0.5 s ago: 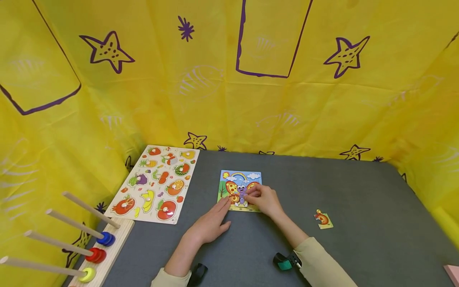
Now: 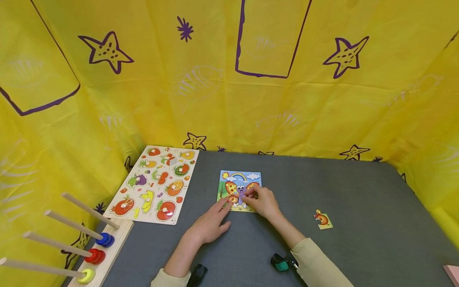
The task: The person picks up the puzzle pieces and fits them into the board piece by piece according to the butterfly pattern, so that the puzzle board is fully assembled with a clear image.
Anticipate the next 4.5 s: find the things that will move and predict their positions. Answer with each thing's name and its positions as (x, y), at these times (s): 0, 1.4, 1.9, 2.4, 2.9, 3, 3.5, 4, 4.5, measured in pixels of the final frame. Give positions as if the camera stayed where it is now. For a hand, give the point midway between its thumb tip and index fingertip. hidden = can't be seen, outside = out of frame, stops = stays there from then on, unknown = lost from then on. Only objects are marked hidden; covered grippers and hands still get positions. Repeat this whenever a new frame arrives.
orange butterfly wing puzzle piece: (323, 219) (323, 219) (323, 220) (323, 220) (308, 217) (296, 211) (255, 200) (253, 202) hidden
left hand: (229, 214) (236, 214) (238, 214) stops
right hand: (242, 198) (242, 204) (291, 205) (325, 224) (312, 215) (302, 211) (261, 198) (256, 199) unknown

